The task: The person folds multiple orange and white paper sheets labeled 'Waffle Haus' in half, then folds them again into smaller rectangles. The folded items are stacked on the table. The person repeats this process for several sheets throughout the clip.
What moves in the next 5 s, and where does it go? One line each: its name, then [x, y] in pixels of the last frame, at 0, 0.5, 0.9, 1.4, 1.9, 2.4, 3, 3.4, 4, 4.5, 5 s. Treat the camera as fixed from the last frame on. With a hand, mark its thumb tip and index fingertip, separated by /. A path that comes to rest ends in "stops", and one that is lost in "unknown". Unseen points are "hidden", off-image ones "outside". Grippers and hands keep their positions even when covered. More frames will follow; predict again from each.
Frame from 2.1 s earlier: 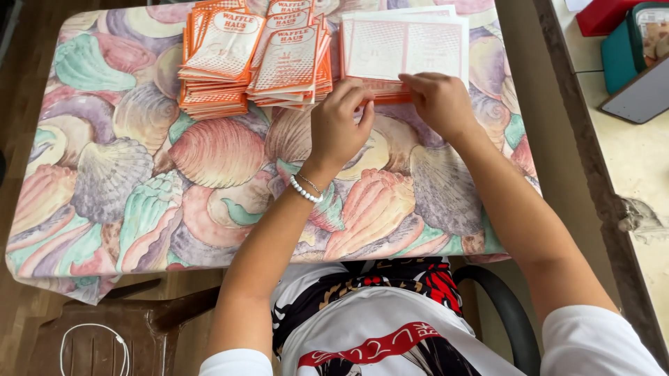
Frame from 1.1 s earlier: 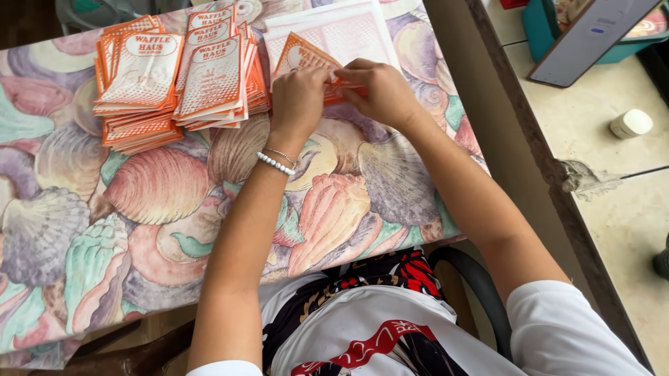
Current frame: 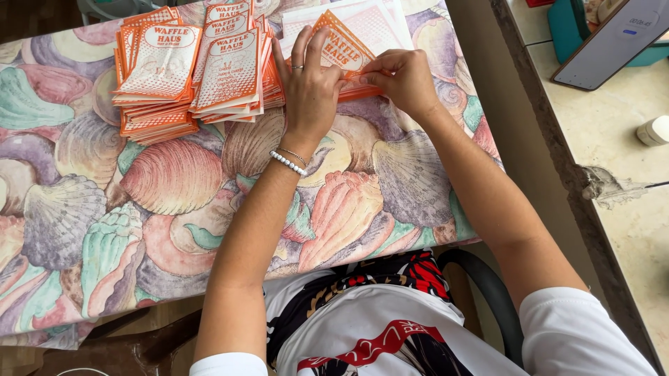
thin bunch of white and orange Waffle Haus paper sheets: [343, 44] [374, 6] [339, 143] [332, 127] [325, 135] [318, 154] [319, 156] [317, 157] [316, 153] stops
left hand: [349, 77]/[339, 81] [347, 124]/[321, 86] [299, 118]/[306, 114] [285, 138]/[275, 123] [260, 150]/[257, 134] [262, 160]/[251, 147] [246, 169]/[251, 162] [246, 174]/[251, 166] [243, 169]/[251, 162] [249, 167]/[254, 158] [251, 167]/[254, 160]
right hand: [363, 75]/[362, 72] [403, 39]/[427, 8] [352, 195]/[334, 193] [376, 139]/[438, 52] [374, 123]/[403, 69] [377, 133]/[405, 73] [380, 141]/[404, 91] [383, 143]/[406, 95] [377, 142]/[400, 93] [376, 140]/[413, 83] [377, 138]/[410, 81]

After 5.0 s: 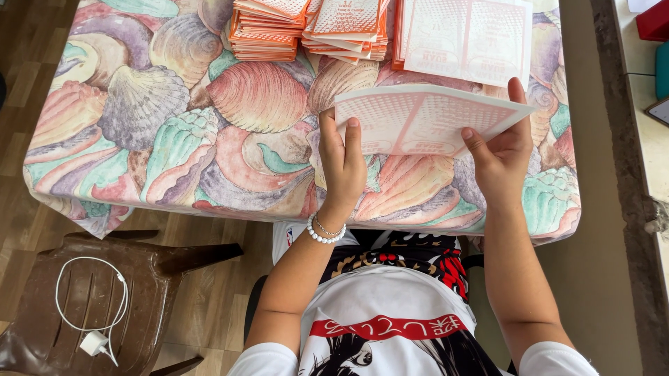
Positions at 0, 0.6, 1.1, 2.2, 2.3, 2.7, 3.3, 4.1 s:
thin bunch of white and orange Waffle Haus paper sheets: [413, 119] [412, 120] [415, 122] [414, 119] [414, 121] [417, 123] [435, 182] [425, 183]
left hand: [350, 114]/[351, 109] [360, 115]/[352, 105] [349, 113]/[349, 113] [355, 121]/[357, 116] [354, 121]/[356, 117] [354, 125]/[353, 121] [366, 166]/[364, 159] [368, 135]/[374, 134]
right hand: [465, 127]/[523, 79] [465, 126]/[512, 81] [476, 114]/[493, 103] [468, 118]/[484, 110] [473, 116]/[488, 107] [501, 106]/[596, 70] [454, 115]/[446, 123] [421, 129]/[416, 128]

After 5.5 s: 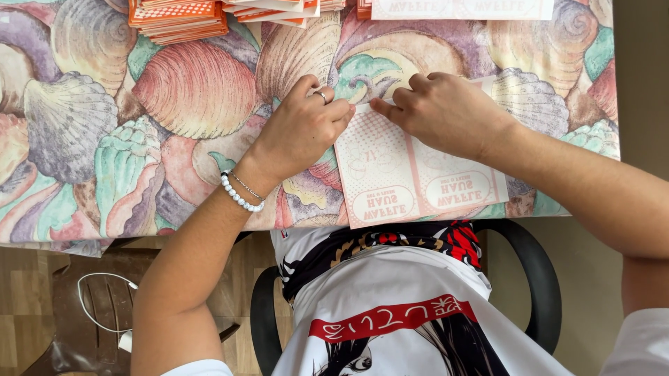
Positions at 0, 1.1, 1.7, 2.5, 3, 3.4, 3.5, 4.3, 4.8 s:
left hand: [345, 116]/[348, 117] [351, 133]/[378, 96] [359, 134]/[378, 98] [376, 129]/[385, 99] [379, 131]/[396, 95] [400, 125]/[423, 97] [401, 123]/[416, 95] [399, 118]/[420, 87] [402, 121]/[421, 88]
right hand: [405, 113]/[391, 108] [408, 111]/[392, 103] [406, 105]/[416, 104] [444, 97]/[437, 96] [446, 101]/[452, 108] [442, 95]/[451, 105] [438, 96]/[455, 102] [456, 94]/[439, 86] [474, 88]/[490, 90]

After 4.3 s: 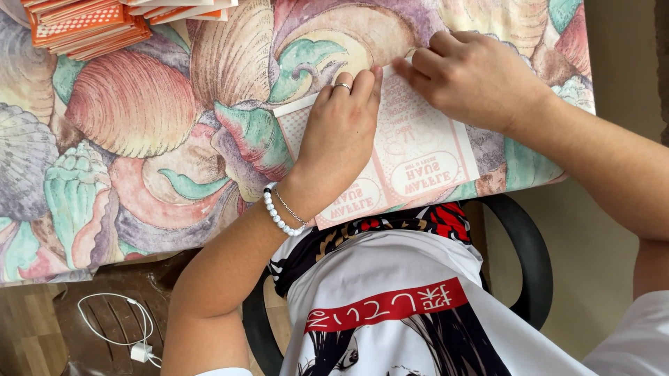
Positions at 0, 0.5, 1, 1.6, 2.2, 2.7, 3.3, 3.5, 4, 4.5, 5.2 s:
thin bunch of white and orange Waffle Haus paper sheets: [374, 144] [376, 141] [388, 135] [404, 141] [414, 141] [350, 146] [342, 150] [348, 128] [343, 161] [291, 214] [328, 230]
left hand: [362, 103]/[380, 66] [366, 106]/[381, 66] [360, 64]/[383, 65] [403, 71]/[397, 47] [408, 100]/[407, 78] [276, 185]/[259, 153] [252, 192]/[282, 168] [255, 183]/[288, 170] [254, 193]/[280, 207] [239, 219]/[240, 171] [251, 210]/[274, 213]
right hand: [422, 68]/[402, 61] [441, 58]/[460, 57] [550, 43]/[517, 26] [552, 76]/[567, 41] [551, 88]/[570, 52] [392, 142]/[422, 64] [370, 152]/[413, 73] [383, 138]/[413, 86] [405, 176]/[609, 148] [179, 185]/[172, 194] [200, 186]/[208, 179]

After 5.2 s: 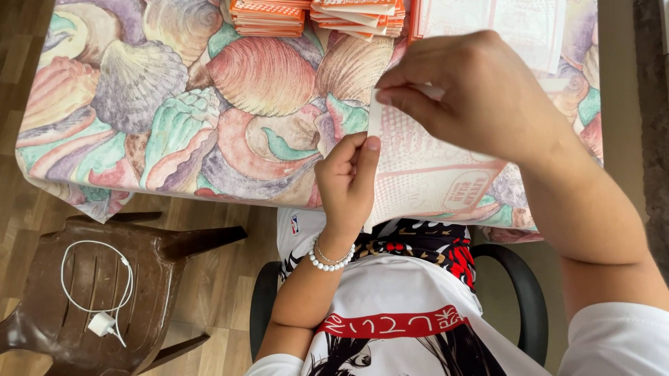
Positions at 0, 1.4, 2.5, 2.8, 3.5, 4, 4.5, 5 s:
thin bunch of white and orange Waffle Haus paper sheets: [439, 162] [409, 161] [412, 159] [412, 159] [411, 160] stops
left hand: [374, 141]/[380, 156] [356, 130]/[359, 100] [361, 132]/[356, 103] [362, 129]/[357, 104] [358, 131]/[352, 103] [361, 133]/[351, 103] [358, 129]/[353, 119] [364, 132]/[356, 104]
right hand: [379, 93]/[380, 94] [364, 97]/[359, 95] [366, 97]/[357, 99] [365, 103]/[356, 102] [369, 101]/[387, 105] [381, 105]/[386, 113] [395, 101]/[395, 104] [399, 107]/[406, 118]

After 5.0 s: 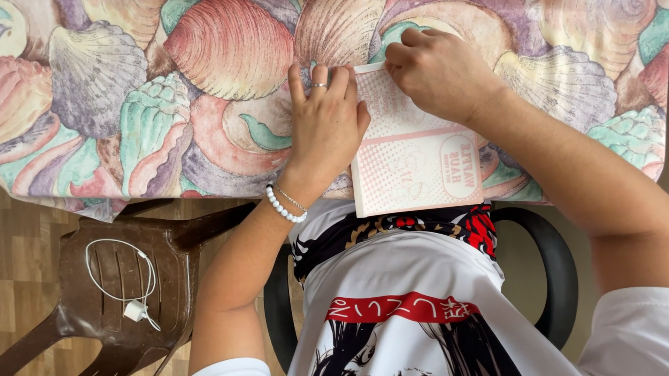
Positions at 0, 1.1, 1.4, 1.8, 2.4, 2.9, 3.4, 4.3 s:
left hand: [362, 102]/[349, 69] [362, 99]/[367, 65] [368, 96]/[370, 91] [380, 109]/[386, 65] [374, 107]/[392, 63] [374, 106]/[392, 68] [382, 68]/[392, 77] [371, 83]/[399, 63]
right hand: [403, 64]/[412, 77] [407, 64]/[414, 67] [427, 56]/[414, 49] [449, 51]/[425, 61] [429, 68]/[437, 70] [438, 67]/[424, 67] [437, 56]/[433, 60] [434, 65]/[446, 74]

